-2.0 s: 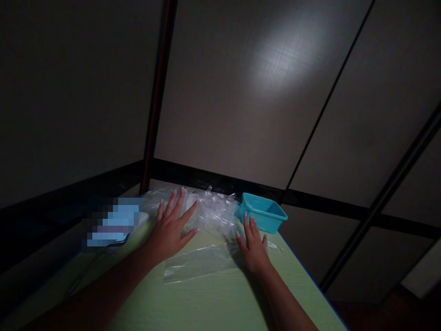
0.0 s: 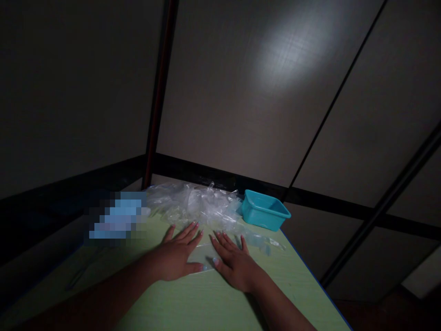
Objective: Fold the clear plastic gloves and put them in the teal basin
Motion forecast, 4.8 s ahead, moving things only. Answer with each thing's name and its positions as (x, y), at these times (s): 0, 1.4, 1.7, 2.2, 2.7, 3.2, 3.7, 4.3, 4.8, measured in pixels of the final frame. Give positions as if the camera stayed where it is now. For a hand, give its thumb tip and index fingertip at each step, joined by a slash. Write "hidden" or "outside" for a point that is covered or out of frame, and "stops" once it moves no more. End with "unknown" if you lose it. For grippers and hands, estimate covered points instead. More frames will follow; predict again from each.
right hand: (215, 262)/(213, 237) (225, 252)/(223, 232) (234, 242)/(230, 229) (234, 239)/(235, 239) (233, 239)/(234, 239) stops

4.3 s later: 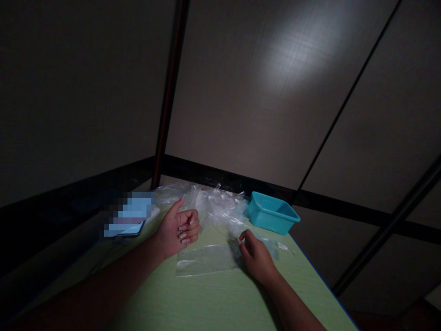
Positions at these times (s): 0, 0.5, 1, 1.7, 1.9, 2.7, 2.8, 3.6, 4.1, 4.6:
left hand: (189, 200)/(187, 222) (189, 200)/(192, 219) (188, 200)/(192, 220) (192, 203)/(198, 222) (192, 203)/(199, 223) (196, 206)/(192, 223) (198, 208)/(188, 222) (210, 268)/(219, 242) (205, 280)/(216, 246) (204, 240)/(209, 229)
right hand: (240, 243)/(240, 242) (240, 243)/(239, 243) (239, 243)/(239, 243) (240, 243)/(239, 243) (240, 243)/(240, 244) (242, 240)/(242, 241) (246, 234)/(247, 237) (258, 232)/(257, 234) stops

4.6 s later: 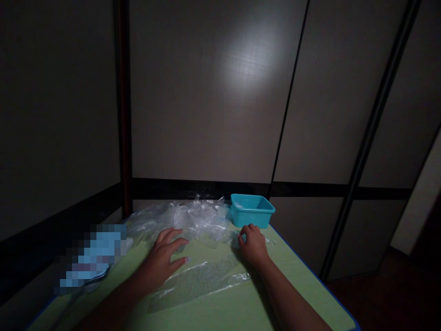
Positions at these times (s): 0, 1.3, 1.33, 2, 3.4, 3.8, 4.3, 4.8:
left hand: (184, 257)/(189, 244) (186, 262)/(189, 249) (186, 262)/(189, 250) (185, 264)/(189, 250) (177, 244)/(181, 243) (184, 253)/(188, 224) (183, 254)/(183, 220) (187, 279)/(199, 245)
right hand: (241, 235)/(242, 236) (241, 236)/(243, 238) (241, 236)/(243, 238) (238, 237)/(241, 246) (235, 235)/(236, 236) (236, 237)/(235, 221) (234, 240)/(230, 221) (216, 265)/(198, 245)

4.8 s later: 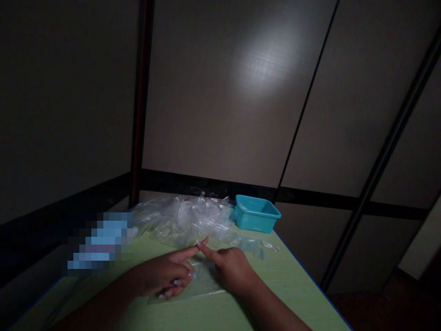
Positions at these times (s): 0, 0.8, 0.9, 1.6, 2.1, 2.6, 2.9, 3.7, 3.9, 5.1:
left hand: (189, 276)/(202, 243) (181, 239)/(201, 226) (180, 237)/(201, 224) (173, 223)/(191, 215) (174, 222)/(190, 215) (185, 239)/(195, 236) (196, 264)/(201, 260) (190, 295)/(200, 263) unknown
right hand: (218, 265)/(201, 243) (227, 259)/(211, 237) (227, 258)/(211, 236) (232, 251)/(229, 243) (232, 265)/(237, 253) (230, 262)/(234, 257) (229, 258)/(231, 252) (237, 254)/(232, 250) (237, 253)/(232, 250) (231, 280)/(227, 253)

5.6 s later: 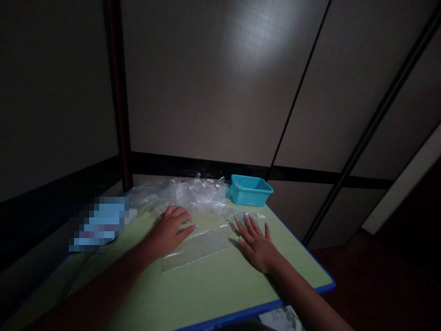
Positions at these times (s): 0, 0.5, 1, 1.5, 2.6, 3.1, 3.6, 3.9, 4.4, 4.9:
left hand: (194, 228)/(193, 224) (195, 230)/(196, 205) (192, 251)/(197, 219) (195, 246)/(197, 219) unknown

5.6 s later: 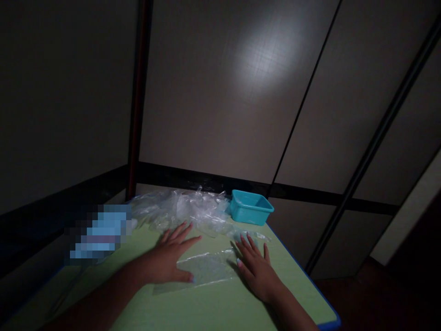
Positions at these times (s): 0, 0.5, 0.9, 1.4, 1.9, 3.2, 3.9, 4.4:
folded clear plastic glove: (201, 269) (198, 271) (209, 273) (203, 270) (201, 270) (208, 266) stops
left hand: (188, 280)/(199, 238) (188, 278)/(194, 234) (219, 282)/(217, 248) (228, 276)/(212, 254) (172, 292)/(164, 263) (177, 307)/(182, 274) (176, 306)/(181, 272) (173, 299)/(170, 262)
right hand: (238, 264)/(236, 242) (202, 282)/(199, 249) (202, 288)/(203, 246) (206, 285)/(206, 247) (203, 286)/(211, 241) (246, 284)/(252, 261) (246, 285)/(250, 260) (246, 286)/(253, 262)

